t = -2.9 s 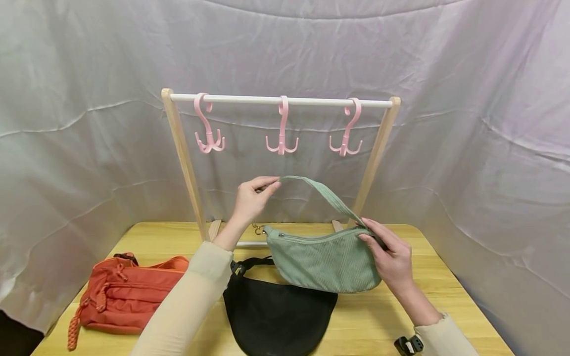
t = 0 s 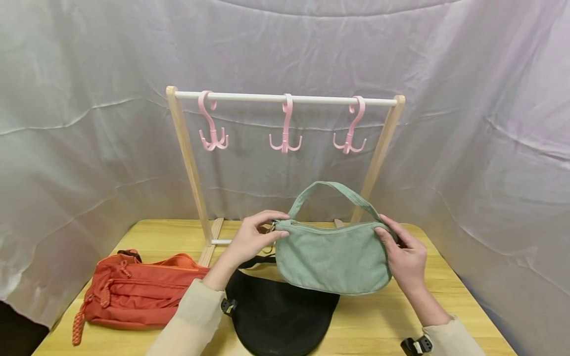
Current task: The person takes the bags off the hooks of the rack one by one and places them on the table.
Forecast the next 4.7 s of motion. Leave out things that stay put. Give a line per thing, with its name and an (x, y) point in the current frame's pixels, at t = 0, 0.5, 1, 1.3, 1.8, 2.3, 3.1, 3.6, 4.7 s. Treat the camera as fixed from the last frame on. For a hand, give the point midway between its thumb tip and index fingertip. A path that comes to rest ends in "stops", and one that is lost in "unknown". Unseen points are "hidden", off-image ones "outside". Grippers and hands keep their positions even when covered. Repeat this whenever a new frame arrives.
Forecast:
green corduroy shoulder bag: (334, 258) (345, 262) (359, 269) (370, 272) (385, 281) (399, 287) (415, 295) (419, 299) (420, 305)
left hand: (290, 226) (303, 229) (320, 234) (331, 236) (347, 244) (361, 250) (376, 263) (380, 266) (375, 275)
right hand: (382, 224) (393, 227) (408, 233) (419, 238) (430, 245) (439, 248) (444, 252) (442, 256) (443, 265)

